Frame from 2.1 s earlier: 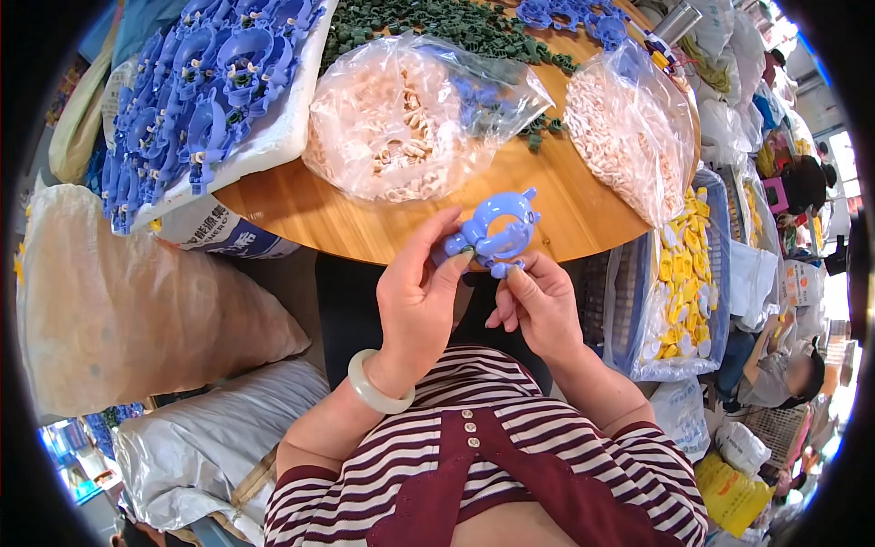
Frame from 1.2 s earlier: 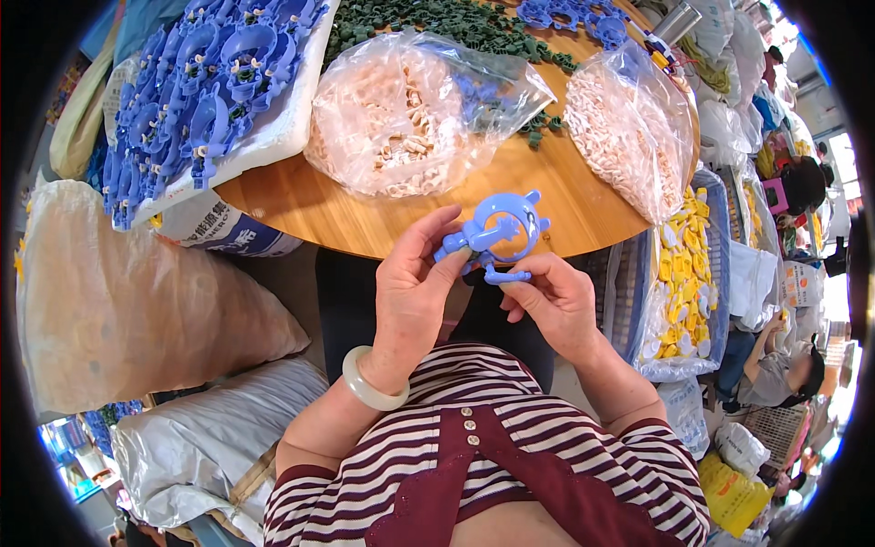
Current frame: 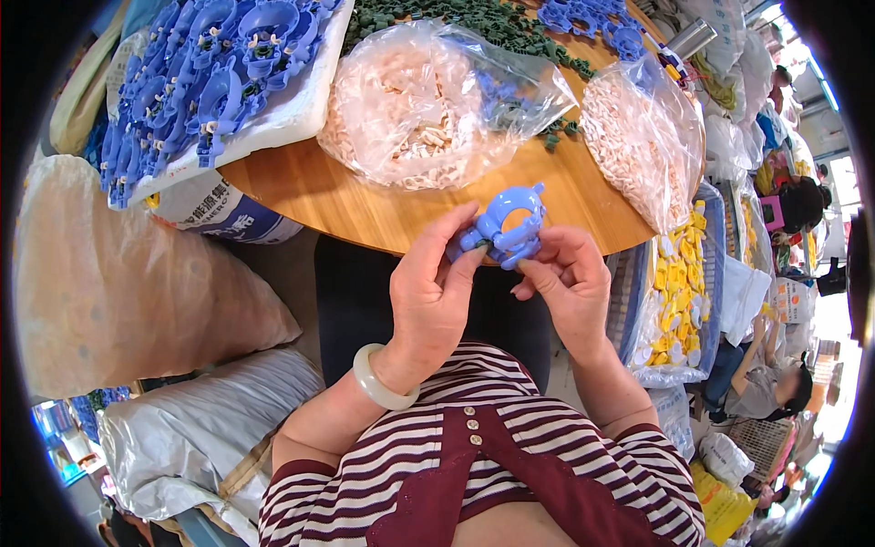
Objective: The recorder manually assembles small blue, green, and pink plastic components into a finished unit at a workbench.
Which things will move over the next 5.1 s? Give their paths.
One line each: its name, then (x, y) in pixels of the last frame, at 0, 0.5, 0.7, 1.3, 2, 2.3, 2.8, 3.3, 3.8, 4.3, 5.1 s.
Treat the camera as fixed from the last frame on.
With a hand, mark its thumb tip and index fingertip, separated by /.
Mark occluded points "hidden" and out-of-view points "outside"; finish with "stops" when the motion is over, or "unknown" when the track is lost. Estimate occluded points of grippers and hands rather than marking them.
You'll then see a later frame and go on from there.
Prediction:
blue plastic toy figure shell: (506, 226) (509, 225) (509, 224) (499, 216) (512, 257) (519, 258) (542, 260) (584, 245) (555, 174) outside outside
left hand: (477, 252)/(472, 209) (481, 252)/(475, 209) (479, 251)/(478, 210) (470, 238)/(460, 193) (476, 275)/(481, 237) (484, 275)/(490, 242) (525, 298)/(508, 235) (552, 276)/(594, 242) (522, 206)/(511, 150) (203, 7)/outside outside
right hand: (523, 266)/(535, 234) (512, 263)/(536, 238) (505, 264)/(535, 236) (535, 261)/(555, 226) (567, 245)/(558, 212) (571, 249)/(547, 217) (584, 254)/(566, 216) (616, 243)/(590, 204) (613, 187)/(586, 139) (501, 150)/(480, 128) (482, 245)/(445, 227)

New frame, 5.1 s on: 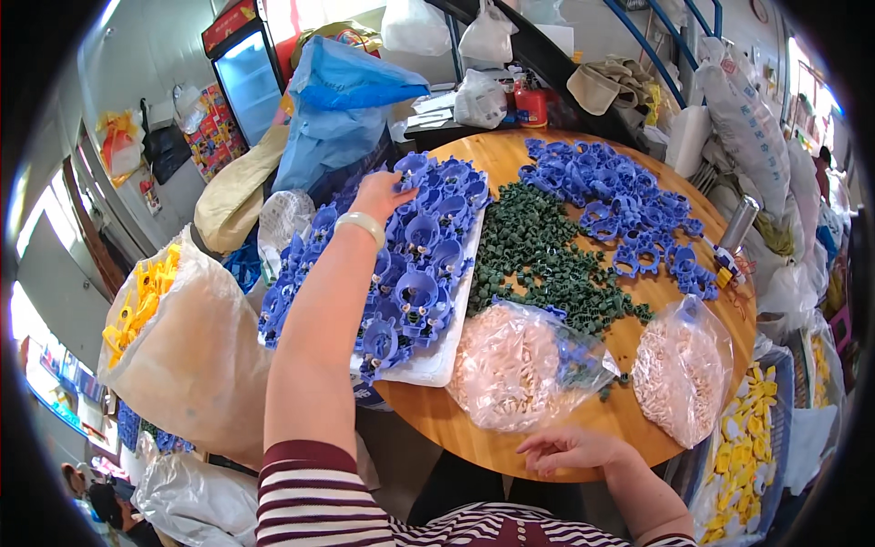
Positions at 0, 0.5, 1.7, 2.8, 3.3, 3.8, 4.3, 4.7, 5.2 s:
blue plastic toy figure shell: (409, 175) (434, 175) hidden hidden hidden hidden hidden hidden hidden
blue plastic toy figure shell: (626, 260) (626, 260) (624, 262) (529, 394) (549, 423) (558, 424) (562, 430) (561, 430) (567, 435)
small dark green plastic insert: hidden hidden hidden hidden (636, 313) (564, 451) (567, 456) (560, 454) (566, 460)
left hand: (399, 173)/(401, 173) (430, 168)/(430, 171) (448, 322)/(461, 303) (546, 437)/(544, 366) (533, 434)/(567, 404) (552, 451)/(568, 402) (560, 462)/(578, 410) (557, 460)/(576, 411) (557, 451)/(579, 415)
right hand: (539, 468)/(518, 452) (539, 485)/(512, 471) (630, 262)/(626, 256) (643, 316)/(645, 309) (642, 317)/(644, 310) (568, 463)/(576, 456) (571, 471)/(576, 462) (572, 472)/(570, 460) (569, 477)/(571, 468)

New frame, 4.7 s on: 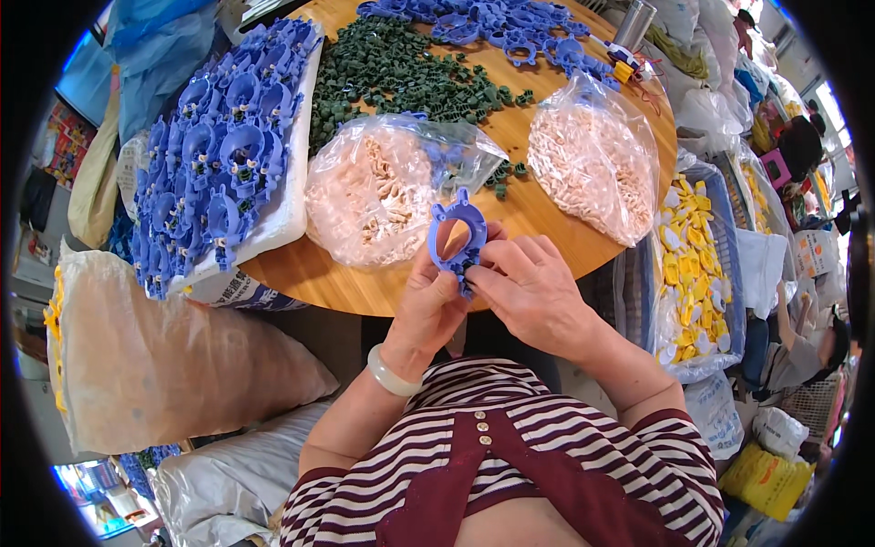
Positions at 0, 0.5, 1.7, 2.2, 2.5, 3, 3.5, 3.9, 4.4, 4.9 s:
blue plastic toy figure shell: (458, 243) (469, 248) (420, 276) (428, 269) (429, 268) (431, 274) (435, 280) (435, 278) (432, 277) (445, 270)
small dark green plastic insert: (463, 272) (474, 278) (428, 303) (434, 296) (435, 297) hidden hidden hidden hidden hidden
small pale pink plastic peg: hidden hidden (443, 252) (449, 285) (436, 285) (434, 292) (431, 299) (429, 306) (430, 303) (442, 297)
left hand: (452, 276)/(464, 212) (449, 265)/(473, 219) (392, 295)/(422, 245) (406, 288)/(422, 238) (405, 286)/(422, 240) (416, 303)/(426, 243) (413, 303)/(438, 250) (414, 311)/(431, 247) (409, 305)/(435, 248) (426, 287)/(443, 243)
right hand: (490, 293)/(478, 275) (487, 299)/(483, 286) (460, 247)/(444, 238) (466, 282)/(454, 273) (459, 293)/(450, 283) (460, 316)/(443, 307) (452, 309)/(438, 301) (444, 311)/(441, 300) (447, 308)/(442, 297) (471, 287)/(465, 273)

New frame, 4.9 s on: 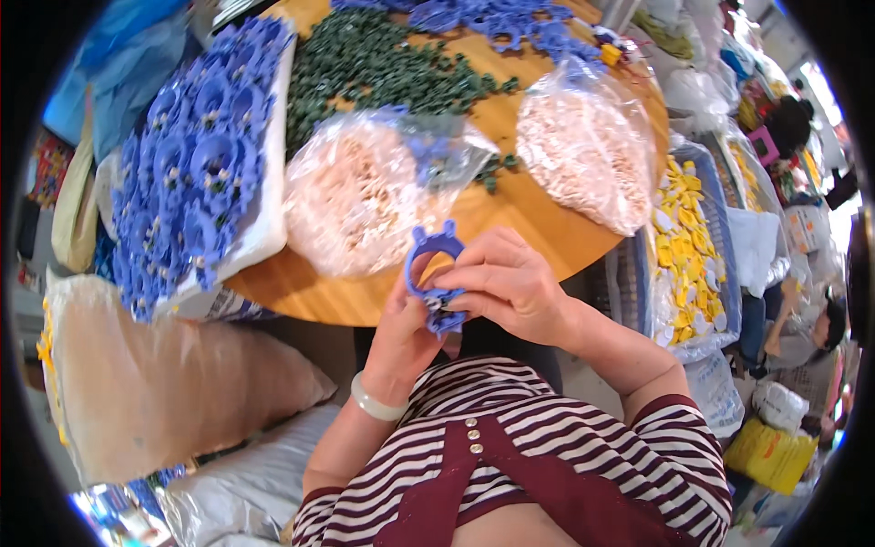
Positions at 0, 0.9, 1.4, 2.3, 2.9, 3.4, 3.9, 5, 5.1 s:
blue plastic toy figure shell: (436, 275) (475, 265) (478, 261) (475, 261) (479, 261) (479, 262) (479, 262) (488, 273) (499, 279)
small dark green plastic insert: hidden (474, 295) (476, 289) (474, 292) (478, 295) (480, 295) (481, 296) (482, 301) (490, 308)
small pale pink plastic peg: (435, 304) (465, 287) (468, 281) (465, 282) (473, 285) (474, 286) (476, 287) (473, 291) (481, 296)
small pale pink plastic peg: hidden hidden (556, 236) (500, 276) (490, 282) hidden hidden (497, 294) (505, 303)
left hand: (417, 296)/(432, 245) (447, 268)/(478, 234) (449, 264)/(480, 230) (442, 265)/(474, 232) (454, 273)/(480, 231) unknown
right hand: (465, 293)/(458, 279) (618, 163)/(607, 148) (564, 237)/(559, 225) (515, 284)/(507, 267) (505, 293)/(501, 281) (503, 289)/(497, 276) (504, 288)/(500, 278) (507, 251)/(503, 224) (504, 252)/(499, 234)

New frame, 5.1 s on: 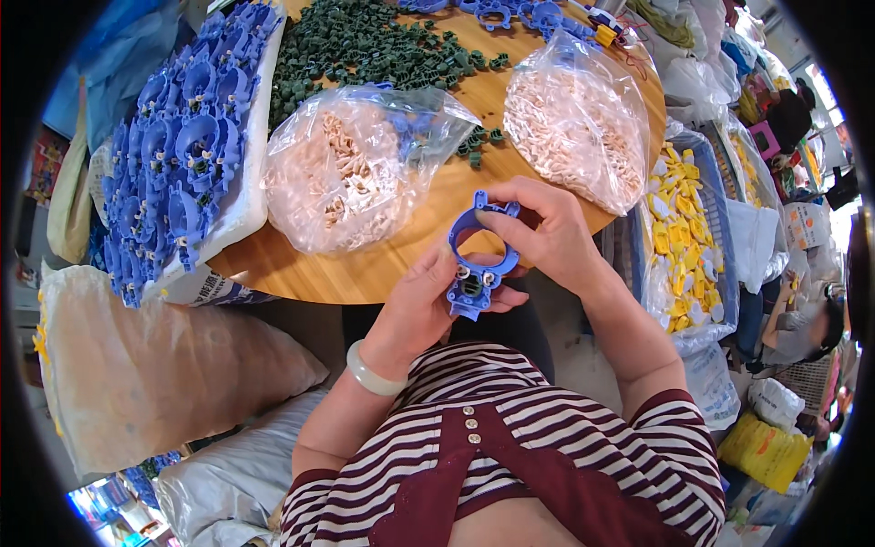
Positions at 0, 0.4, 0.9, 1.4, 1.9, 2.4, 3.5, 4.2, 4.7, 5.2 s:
blue plastic toy figure shell: (481, 254) (493, 234) (482, 237) (484, 236) (470, 230) stops
small dark green plastic insert: (472, 284) (466, 270) (460, 255) (462, 252) (442, 243) (443, 246) (441, 241) (444, 241) (446, 245) (450, 250)
small blue plastic arm: hidden hidden hidden hidden hidden hidden (457, 157) (531, 220) (490, 267) (487, 265)
left hand: (443, 255)/(493, 227) (482, 315)/(502, 278) (444, 245)/(449, 214) (445, 235)/(463, 217) (423, 229)/(442, 211) (427, 230)/(446, 212) (424, 228)/(443, 210) (428, 229)/(439, 210) (429, 237)/(438, 213) (435, 241)/(439, 213)
right hand: (487, 226)/(483, 209) (500, 218)/(500, 213) (512, 229)/(528, 245) (507, 221)/(520, 230) (481, 155)/(470, 142) (437, 154)/(427, 140) (474, 154)/(463, 144) (536, 224)/(526, 206) (503, 279)/(500, 269) (493, 272)/(496, 256)

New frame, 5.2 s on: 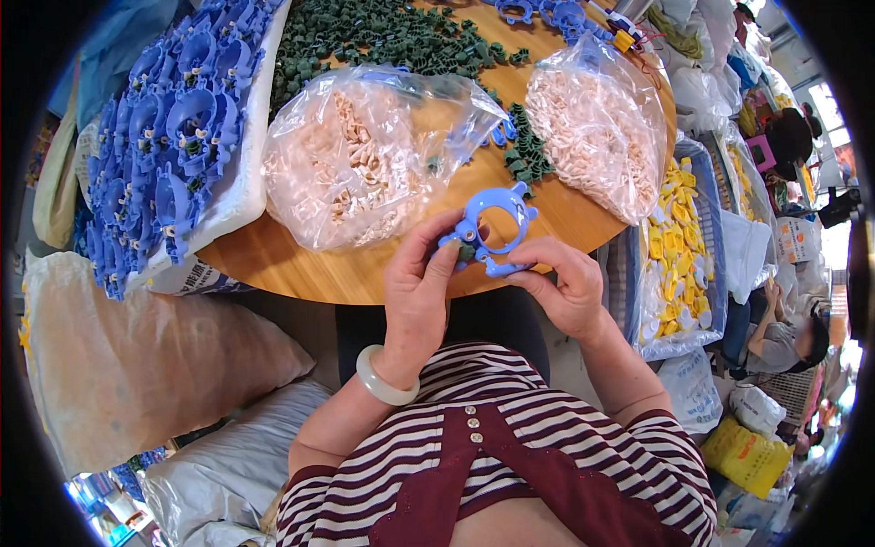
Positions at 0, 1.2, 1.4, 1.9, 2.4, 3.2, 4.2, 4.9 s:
blue plastic toy figure shell: (489, 227) (492, 235) (486, 229) (473, 228) (455, 226) (470, 230) stops
small dark green plastic insert: (466, 252) (466, 257) (465, 258) (452, 254) (428, 254) hidden hidden hidden
small blue plastic arm: (505, 269) (494, 273) (497, 269) (486, 261) (465, 259) (481, 267) stops
left hand: (452, 242)/(456, 211) (460, 264)/(462, 229) (453, 257)/(448, 219) (439, 249)/(437, 213) (412, 246)/(414, 210) (436, 250)/(438, 218) (443, 255)/(443, 220) (447, 257)/(443, 221)
right hand: (509, 277)/(515, 261) (501, 278)/(506, 264) (498, 275)/(504, 250) (517, 251)/(521, 231) (472, 166)/(469, 155) (502, 252)/(498, 236) (497, 251)/(499, 242) (488, 250)/(488, 223)

